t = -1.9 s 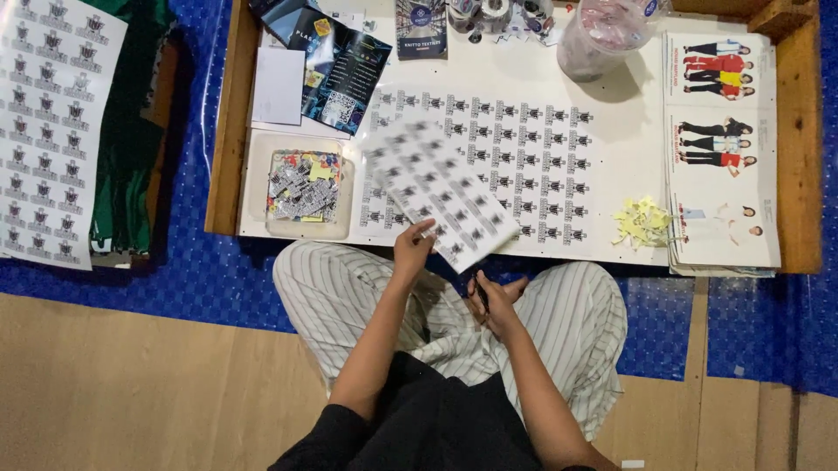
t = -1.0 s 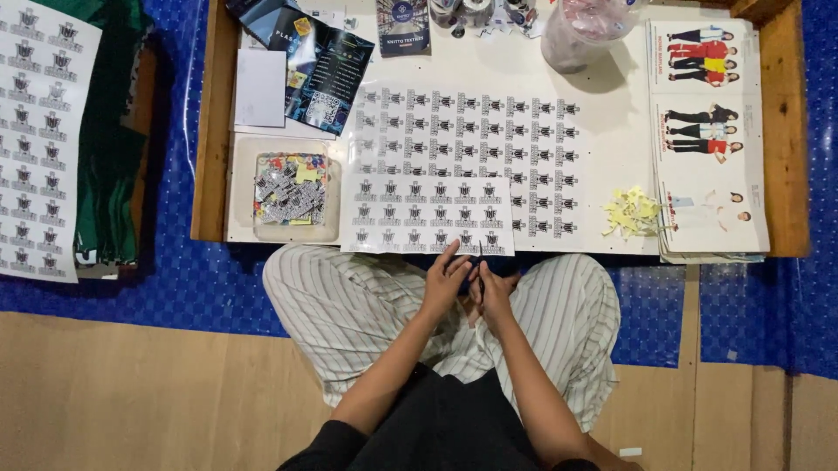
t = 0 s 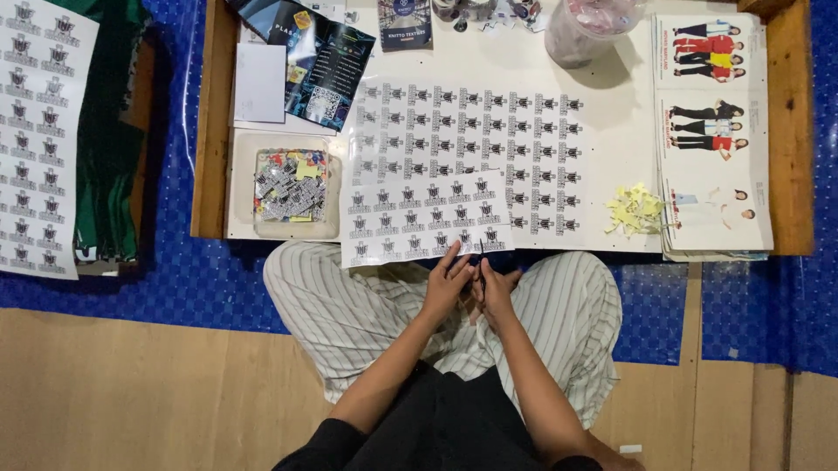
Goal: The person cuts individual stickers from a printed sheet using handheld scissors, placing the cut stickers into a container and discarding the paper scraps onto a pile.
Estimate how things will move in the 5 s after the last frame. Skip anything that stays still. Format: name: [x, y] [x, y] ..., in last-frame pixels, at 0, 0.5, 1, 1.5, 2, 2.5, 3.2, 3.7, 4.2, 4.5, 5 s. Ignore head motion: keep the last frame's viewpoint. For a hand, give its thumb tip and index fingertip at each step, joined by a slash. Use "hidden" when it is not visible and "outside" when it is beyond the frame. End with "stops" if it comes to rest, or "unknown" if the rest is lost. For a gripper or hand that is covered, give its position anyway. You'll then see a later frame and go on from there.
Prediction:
small printed sticker sheet: [427, 218] [430, 223] [432, 225] [430, 222] [421, 163] stops
small black scissors: [482, 263] [484, 262] [485, 260] [483, 267] [544, 259] [542, 262] [497, 244] [488, 251] [481, 259] [469, 276] [465, 279]
single sticker piece: hidden hidden hidden [501, 245] [491, 252] [493, 263] [467, 248] [461, 246] [453, 251] [446, 251] [448, 256]
left hand: [472, 269]/[456, 242] [470, 274]/[458, 249] [474, 279]/[461, 252] [473, 274]/[459, 247] [475, 262]/[476, 255] [485, 281]/[486, 265] [462, 251]/[455, 240] [451, 252]/[445, 226] [451, 251]/[451, 239] [451, 251]/[442, 245] [456, 257]/[451, 242]
right hand: [488, 258]/[473, 281] [491, 255]/[477, 276] [493, 254]/[477, 275] [490, 254]/[477, 277] [554, 257]/[527, 261] [550, 260]/[526, 265] [480, 248]/[479, 261] [471, 257]/[475, 266] [487, 260]/[475, 286] [475, 272]/[456, 271] [473, 271]/[462, 298]

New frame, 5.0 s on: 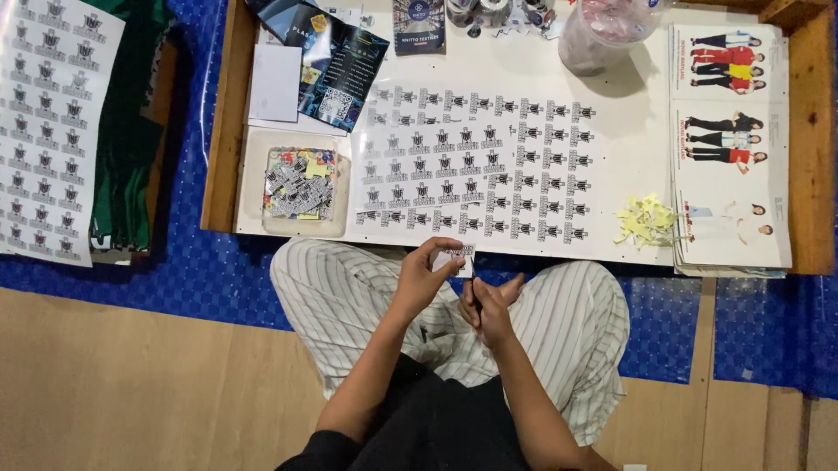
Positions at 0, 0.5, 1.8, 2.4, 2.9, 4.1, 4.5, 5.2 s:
small black scissors: [473, 284] [475, 290] [476, 293] [477, 292] [478, 298] [477, 303] [478, 303] [484, 298]
single sticker piece: [456, 260] [457, 260] [459, 261] [462, 265] [469, 277] stops
right hand: [481, 276]/[469, 303] [483, 276]/[474, 303] [484, 277]/[473, 305] [485, 276]/[474, 302] [483, 277]/[474, 301] [479, 279]/[469, 298] [479, 279]/[468, 302] [491, 280]/[486, 299]

